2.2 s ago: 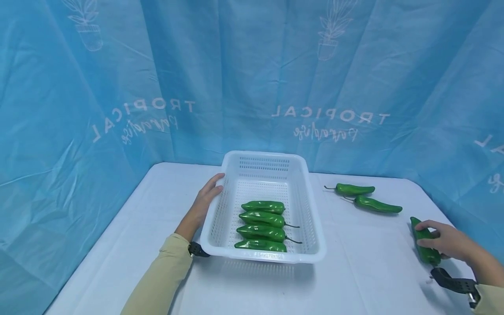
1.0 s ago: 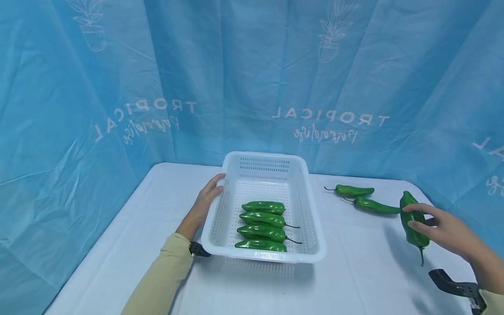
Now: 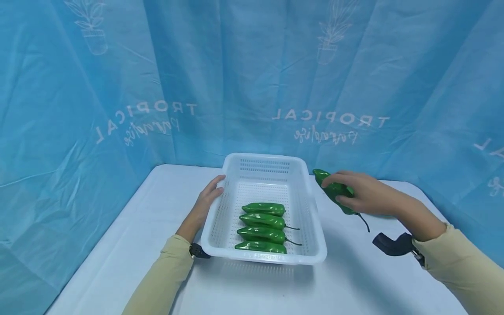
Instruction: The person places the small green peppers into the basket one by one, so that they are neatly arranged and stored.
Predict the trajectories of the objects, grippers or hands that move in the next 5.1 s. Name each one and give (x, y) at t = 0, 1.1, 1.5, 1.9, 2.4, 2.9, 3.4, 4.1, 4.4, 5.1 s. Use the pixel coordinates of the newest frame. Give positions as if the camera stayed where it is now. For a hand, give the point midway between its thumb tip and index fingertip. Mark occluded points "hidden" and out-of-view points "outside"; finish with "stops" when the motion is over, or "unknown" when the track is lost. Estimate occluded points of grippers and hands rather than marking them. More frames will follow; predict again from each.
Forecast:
green pepper: (337, 192) (275, 192) (272, 191) (269, 188) (266, 192) (263, 193) (262, 198) stops
right hand: (329, 193) (270, 198) (268, 191) (268, 187) (265, 189) (264, 192) (262, 197) (262, 200) (262, 198) (292, 191)

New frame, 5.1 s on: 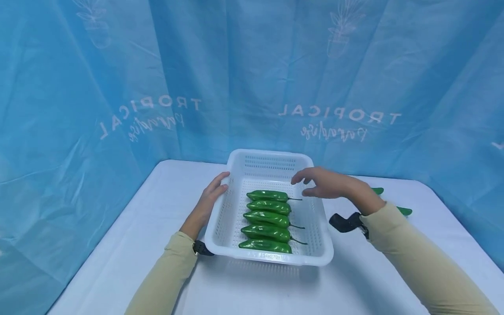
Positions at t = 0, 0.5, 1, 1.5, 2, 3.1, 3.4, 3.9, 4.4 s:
green pepper: (404, 211) (404, 211) (404, 211) (404, 211) (404, 211) (391, 219) (392, 220) (394, 222) (400, 225)
right hand: (298, 189) (357, 207) (371, 213) (379, 210) (386, 206) (385, 214) (384, 215) (387, 210) (390, 216)

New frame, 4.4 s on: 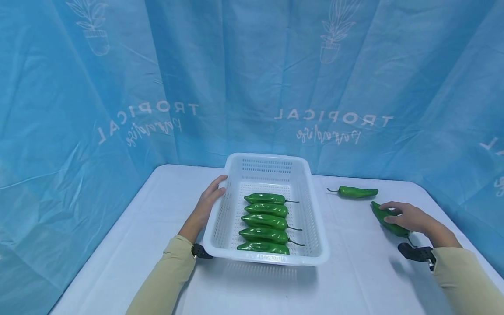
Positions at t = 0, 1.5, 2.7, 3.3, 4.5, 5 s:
green pepper: (391, 220) (390, 229) (340, 196) (298, 191) (267, 183) (265, 188)
right hand: (384, 215) (386, 227) (337, 200) (296, 193) (267, 181) (267, 185)

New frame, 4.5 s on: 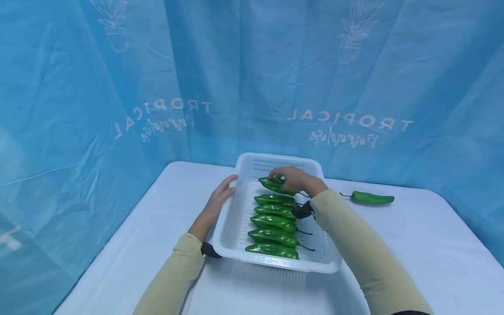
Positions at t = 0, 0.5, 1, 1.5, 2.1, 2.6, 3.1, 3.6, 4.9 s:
right hand: (278, 182) (278, 186) (276, 188) (275, 189) (291, 181) (358, 199) (366, 208) (368, 203) (370, 193)

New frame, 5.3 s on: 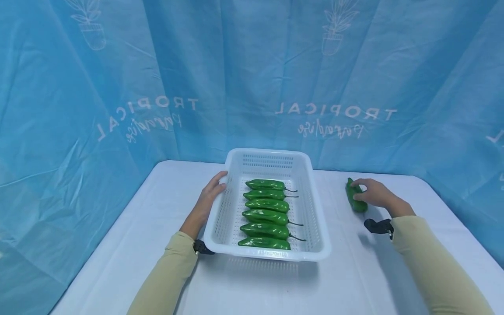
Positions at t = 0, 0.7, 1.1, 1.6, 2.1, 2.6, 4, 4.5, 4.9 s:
green pepper: (356, 196) (357, 198) (357, 197) (349, 195) (342, 186) (309, 170) (266, 173) stops
right hand: (355, 194) (356, 197) (355, 196) (351, 195) (343, 187) (312, 171) (269, 172) stops

